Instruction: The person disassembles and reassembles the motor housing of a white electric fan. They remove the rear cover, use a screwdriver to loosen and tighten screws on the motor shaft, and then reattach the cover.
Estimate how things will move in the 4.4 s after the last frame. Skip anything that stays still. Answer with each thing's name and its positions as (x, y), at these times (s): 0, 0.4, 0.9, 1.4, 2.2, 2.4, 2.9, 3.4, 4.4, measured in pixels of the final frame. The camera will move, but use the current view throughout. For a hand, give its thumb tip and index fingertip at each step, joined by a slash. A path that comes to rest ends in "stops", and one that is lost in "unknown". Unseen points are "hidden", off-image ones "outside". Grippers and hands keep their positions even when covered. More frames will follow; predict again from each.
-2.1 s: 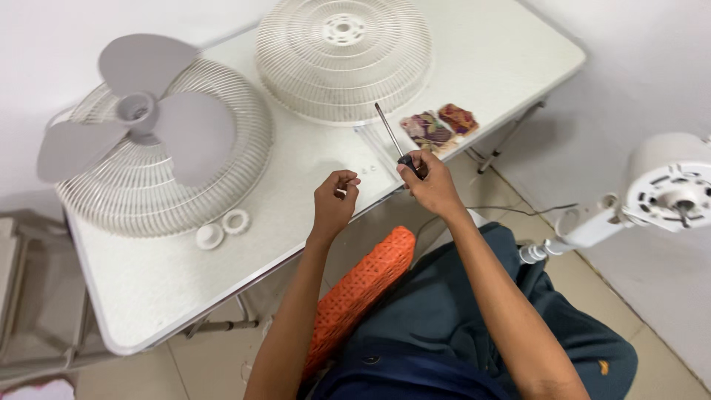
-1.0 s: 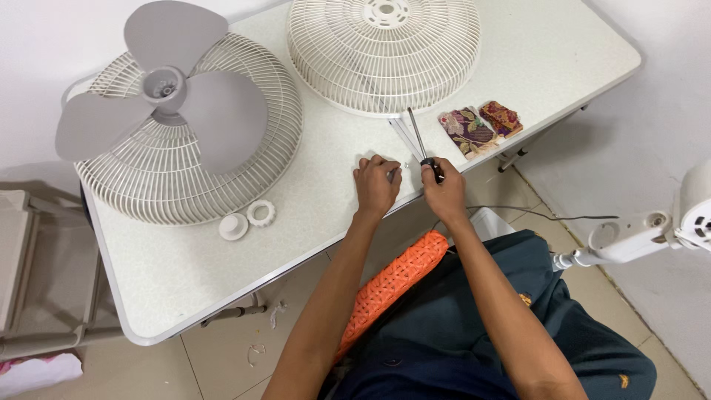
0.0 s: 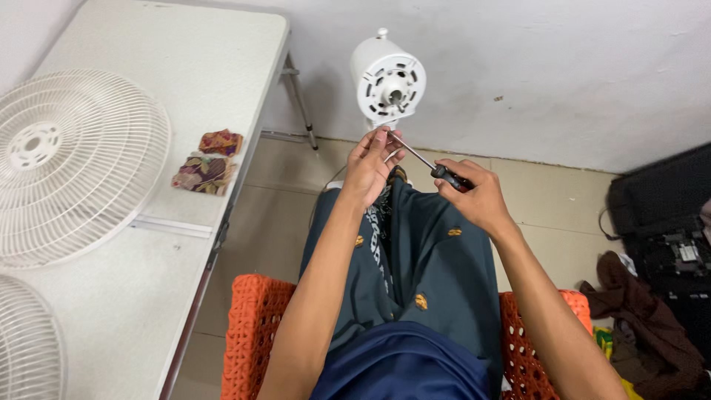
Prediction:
black and red screwdriver: (431, 167) (462, 170) (462, 174) (457, 169) (449, 158) (450, 157) (449, 153) (445, 139) (435, 120)
small metal screw: (388, 131) (424, 133) (426, 137) (418, 131) (415, 116) (416, 116) (414, 114) (411, 100) (402, 89)
left hand: (379, 136)/(387, 131) (415, 133)/(426, 130) (418, 136)/(428, 134) (411, 128)/(419, 128) (409, 113)/(416, 112) (410, 112)/(416, 112) (407, 111)/(414, 110) (407, 98)/(415, 99) (399, 90)/(408, 93)
right hand: (439, 183)/(438, 163) (466, 185)/(470, 164) (468, 187)/(467, 170) (463, 179)/(462, 170) (460, 165)/(461, 166) (460, 163)/(462, 164) (460, 162)/(461, 162) (452, 149)/(457, 145) (440, 133)/(449, 125)

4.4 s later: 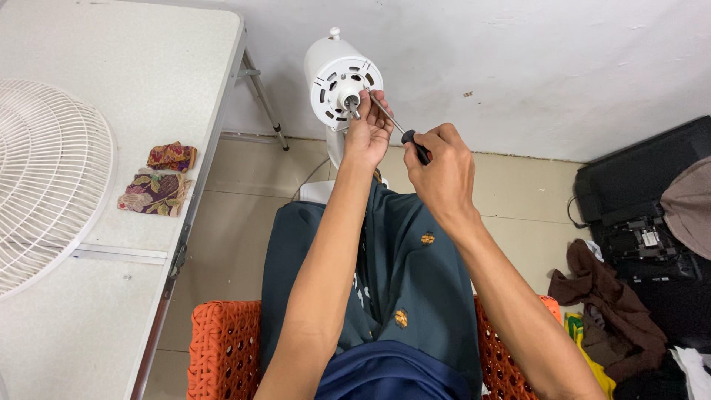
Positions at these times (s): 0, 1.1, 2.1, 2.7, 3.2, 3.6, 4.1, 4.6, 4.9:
black and red screwdriver: (402, 131) (401, 115) (396, 114) stops
left hand: (364, 92)/(375, 94) (381, 100)/(394, 96) (382, 103)/(394, 96) (385, 96)/(393, 98) stops
right hand: (408, 146)/(417, 136) (416, 142)/(420, 124) (407, 140)/(415, 120) (399, 153)/(414, 124) (395, 151)/(415, 131) (394, 146)/(418, 133) (400, 157)/(411, 131) stops

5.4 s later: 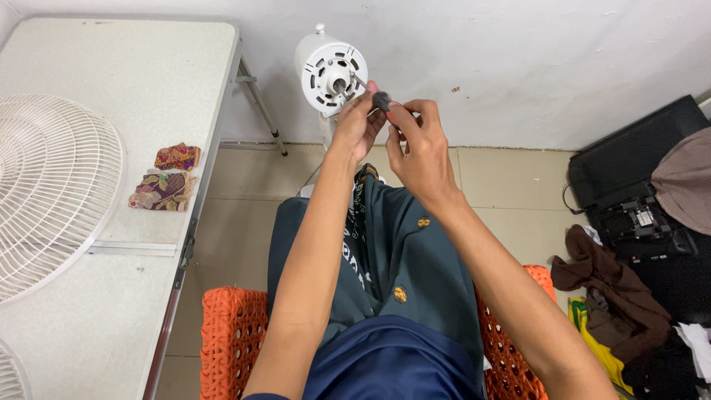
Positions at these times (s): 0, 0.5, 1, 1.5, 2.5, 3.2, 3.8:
left hand: (371, 86)/(382, 91) (372, 93)/(384, 91) (378, 100)/(387, 92) (376, 94)/(390, 93) (383, 95)/(392, 99) (377, 104)/(388, 98) (373, 103)/(384, 105)

